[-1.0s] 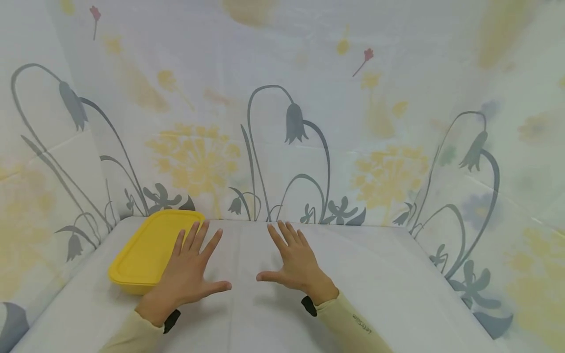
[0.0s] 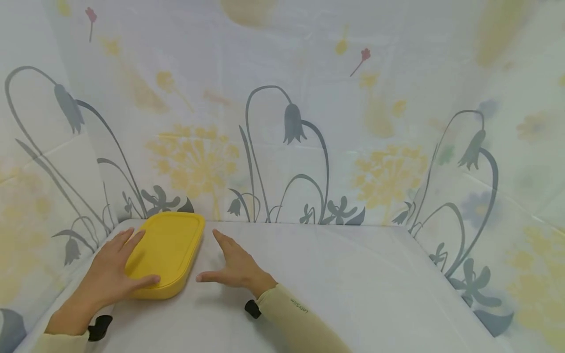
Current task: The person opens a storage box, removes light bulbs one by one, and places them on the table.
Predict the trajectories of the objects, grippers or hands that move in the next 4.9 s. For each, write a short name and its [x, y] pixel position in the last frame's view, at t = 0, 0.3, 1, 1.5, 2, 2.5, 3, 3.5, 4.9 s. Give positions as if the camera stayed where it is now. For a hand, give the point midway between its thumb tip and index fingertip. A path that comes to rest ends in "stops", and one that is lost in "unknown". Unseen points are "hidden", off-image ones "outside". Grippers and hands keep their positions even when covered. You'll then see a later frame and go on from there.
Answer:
yellow storage box: [159, 292] [159, 292] [152, 292] [152, 292] [162, 290] [180, 288] [202, 287] [225, 284] [262, 284]
yellow box lid: [162, 249] [162, 249] [158, 250] [158, 250] [167, 249] [185, 247] [204, 247] [225, 244] [260, 244]
left hand: [157, 252] [146, 254] [135, 263] [134, 264] [146, 264] [165, 264] [185, 261] [206, 260] [243, 258]

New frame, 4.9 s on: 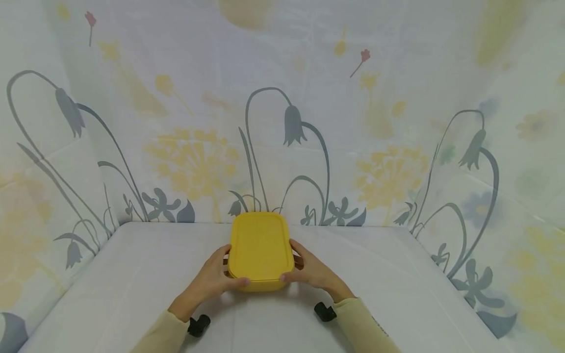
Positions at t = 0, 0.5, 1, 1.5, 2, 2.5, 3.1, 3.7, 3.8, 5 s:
yellow storage box: [262, 286] [262, 286] [262, 255] stops
yellow box lid: [260, 246] [261, 246] [261, 247] [261, 244] [260, 240] [254, 238] [232, 238] [213, 237] [211, 237] [185, 238]
left hand: [244, 260] [246, 261] [247, 261] [247, 259] [244, 256] [237, 254] [215, 254] [194, 252] [192, 252] [161, 252]
right hand: [286, 254] [286, 256] [286, 256] [287, 255] [286, 252] [279, 251] [256, 248] [237, 247] [235, 247] [206, 251]

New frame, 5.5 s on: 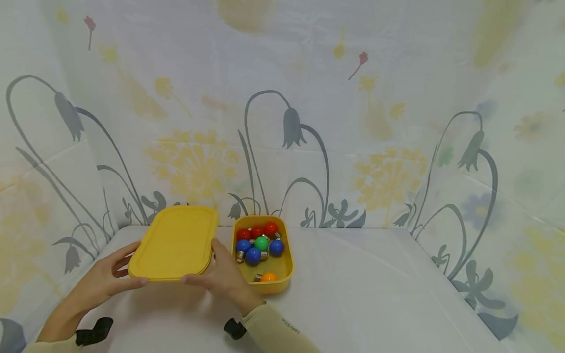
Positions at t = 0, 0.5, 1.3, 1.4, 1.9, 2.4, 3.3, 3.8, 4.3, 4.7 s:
yellow box lid: [175, 242] [174, 249] [175, 260] [175, 261] [177, 265] stops
left hand: [149, 257] [149, 263] [152, 275] [152, 276] [152, 281] [154, 284] [157, 275] [174, 266] [210, 269] [237, 270]
right hand: [195, 254] [194, 260] [195, 274] [196, 274] [197, 275] [201, 276] [196, 275] [212, 264] [242, 254] [256, 250]

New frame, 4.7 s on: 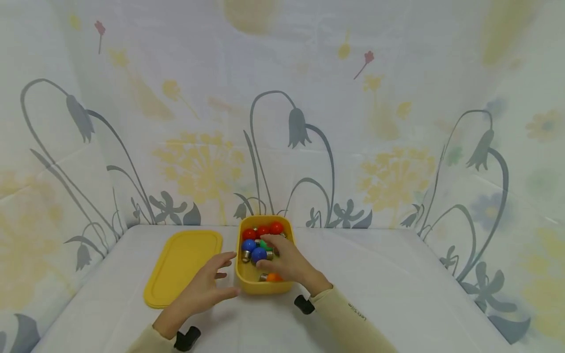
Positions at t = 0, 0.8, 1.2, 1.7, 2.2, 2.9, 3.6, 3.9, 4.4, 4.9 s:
orange light bulb: [273, 277] [273, 277] [273, 277] [274, 276] [272, 272] [270, 265] [293, 235] [303, 233] [308, 236] [305, 243]
right hand: [261, 250] [263, 259] [263, 264] [266, 266] [267, 263] [269, 264] [292, 236] [302, 233] [306, 236] [304, 243]

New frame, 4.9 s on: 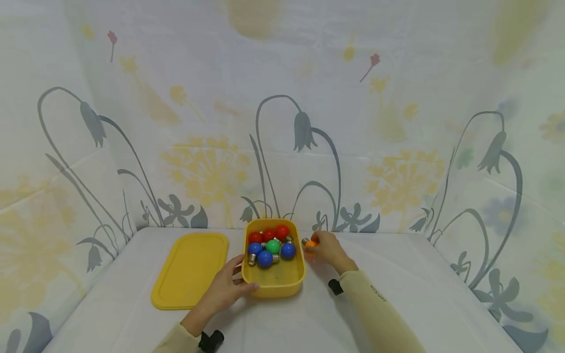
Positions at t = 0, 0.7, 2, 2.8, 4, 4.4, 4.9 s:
blue light bulb: [266, 259] [266, 259] [266, 259] [265, 260] [302, 231] [318, 232] [324, 241]
right hand: [310, 246] [311, 245] [265, 257] [264, 260] [301, 230] [318, 230] [324, 238]

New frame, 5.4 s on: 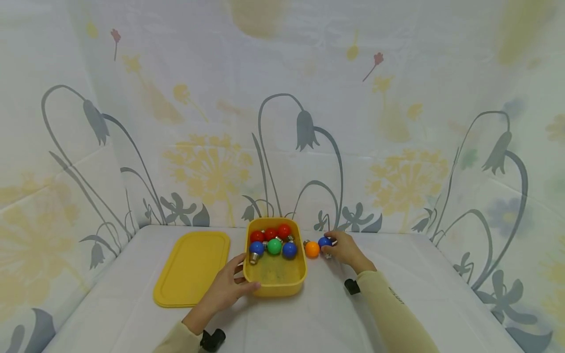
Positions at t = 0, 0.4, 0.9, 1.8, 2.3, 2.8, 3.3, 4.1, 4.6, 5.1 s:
blue light bulb: [290, 250] [290, 250] [290, 250] [290, 250] [290, 250] [286, 252] [286, 255] stops
right hand: [325, 241] [325, 241] [325, 238] [288, 243] [278, 249] [278, 252] [280, 257] stops

